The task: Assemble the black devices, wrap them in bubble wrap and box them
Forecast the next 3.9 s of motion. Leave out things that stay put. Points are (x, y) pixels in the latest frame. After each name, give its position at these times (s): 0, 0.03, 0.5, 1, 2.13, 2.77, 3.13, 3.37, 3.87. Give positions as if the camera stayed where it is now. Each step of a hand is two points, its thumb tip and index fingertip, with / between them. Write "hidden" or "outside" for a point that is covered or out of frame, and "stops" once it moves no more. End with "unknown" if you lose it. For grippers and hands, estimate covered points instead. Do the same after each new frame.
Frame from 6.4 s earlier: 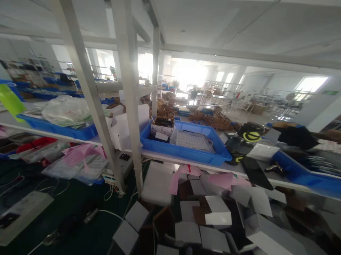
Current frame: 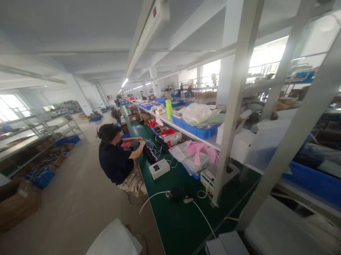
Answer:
closed white cardboard box: (216, 248) (216, 248) (216, 248) (216, 248) (216, 246) (213, 239) stops
black device with metal valve and white cable: (188, 194) (188, 194) (188, 194) (188, 194) (188, 194) (190, 190) (188, 201) (185, 195) (195, 219)

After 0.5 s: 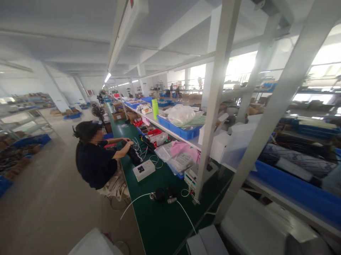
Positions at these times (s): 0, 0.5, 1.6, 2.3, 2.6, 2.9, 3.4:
closed white cardboard box: (196, 247) (196, 247) (196, 245) (194, 239) stops
black device with metal valve and white cable: (171, 194) (171, 194) (171, 194) (175, 191) (173, 203) (170, 197) (176, 223)

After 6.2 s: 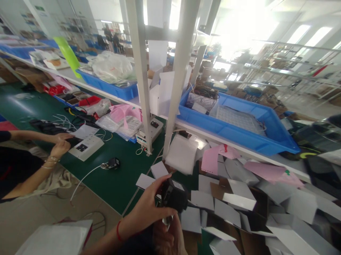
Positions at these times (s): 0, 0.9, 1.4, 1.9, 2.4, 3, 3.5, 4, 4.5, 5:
black device with metal valve and white cable: (174, 200) (161, 191) (153, 192) (157, 195) (157, 197) (155, 192) (157, 195) (183, 196) (191, 195) (182, 190)
bubble wrap bag: hidden hidden hidden hidden hidden hidden hidden hidden (181, 153) (171, 185)
left hand: (172, 211)/(170, 177) (150, 181)/(161, 173) (150, 188)/(152, 177) (160, 194)/(157, 185) (161, 192)/(158, 186) (155, 181)/(153, 182) (160, 185)/(159, 188) (171, 170)/(171, 166) (173, 166)/(173, 169) (178, 177)/(172, 180)
right hand: (173, 208)/(164, 230) (171, 198)/(165, 203) (180, 194)/(178, 204) (178, 194)/(176, 208) (172, 196)/(174, 206) (164, 207)/(158, 206) (164, 207)/(165, 198) (188, 203)/(185, 202) (197, 204)/(193, 205) (187, 201)/(188, 197)

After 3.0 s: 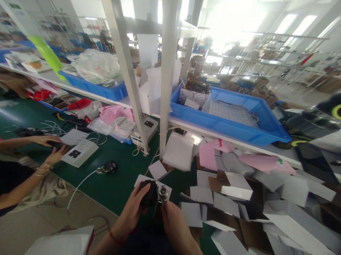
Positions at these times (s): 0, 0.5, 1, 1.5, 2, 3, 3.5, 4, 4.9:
black device with metal valve and white cable: (152, 194) (155, 196) (181, 195) (189, 193) (181, 189) hidden hidden (165, 243) (166, 240)
bubble wrap bag: hidden hidden hidden (178, 151) (169, 185) (183, 232) (174, 239) (170, 244) (167, 241)
left hand: (151, 183)/(150, 183) (156, 186)/(156, 189) (168, 169)/(169, 165) (171, 164)/(171, 168) (175, 176)/(170, 180) (185, 254)/(183, 235) (160, 245)/(162, 243) (150, 243)/(150, 250) (158, 254)/(159, 226)
right hand: (163, 207)/(157, 207) (163, 208)/(164, 198) (186, 201)/(183, 201) (195, 201)/(192, 202) (186, 199)/(187, 196) unknown

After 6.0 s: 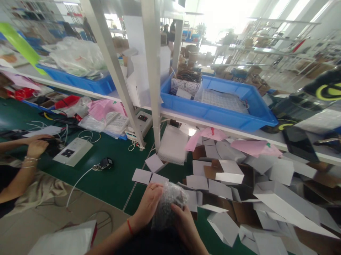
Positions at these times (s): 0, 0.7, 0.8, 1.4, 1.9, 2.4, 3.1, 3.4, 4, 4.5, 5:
black device with metal valve and white cable: (169, 203) (162, 205) (158, 208) (155, 210) (158, 204) (165, 203) (163, 202) (163, 202) hidden hidden hidden
small white cardboard box: hidden (165, 202) (163, 202) (164, 200) (164, 199) (165, 202) (166, 203) (165, 202) (163, 209) (161, 211) (159, 206)
bubble wrap bag: (169, 202) (162, 204) (158, 208) (155, 210) (158, 204) (165, 203) (163, 202) (162, 202) hidden hidden hidden
left hand: (160, 188)/(164, 194) (157, 200)/(156, 208) (157, 198)/(155, 207) (156, 203)/(153, 210) (153, 199)/(151, 207) (163, 210)/(170, 205) unknown
right hand: (172, 204)/(173, 197) (167, 208)/(161, 202) (163, 209)/(159, 199) (163, 212)/(159, 203) (163, 206)/(161, 196) (175, 210)/(167, 201) (173, 207)/(168, 204) (174, 200)/(174, 193) (173, 225)/(165, 204) (167, 222)/(162, 202) (162, 214)/(160, 195)

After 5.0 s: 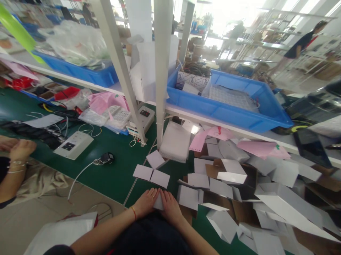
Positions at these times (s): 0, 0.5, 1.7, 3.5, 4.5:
black device with metal valve and white cable: (106, 159) (106, 159) (106, 159) (117, 179) (140, 187)
small white cardboard box: (159, 202) (159, 203) (138, 186) (149, 189) hidden
small white cardboard box: (189, 198) (189, 198) (188, 197) (180, 197) (180, 197)
left hand: (153, 206)/(160, 191) (156, 210)/(159, 194) (133, 194)/(135, 170) (117, 187)/(118, 175) (148, 192)/(148, 179)
right hand: (162, 210)/(161, 191) (159, 213)/(160, 193) (194, 206)/(187, 189) (194, 201)/(194, 203) (139, 203)/(141, 189)

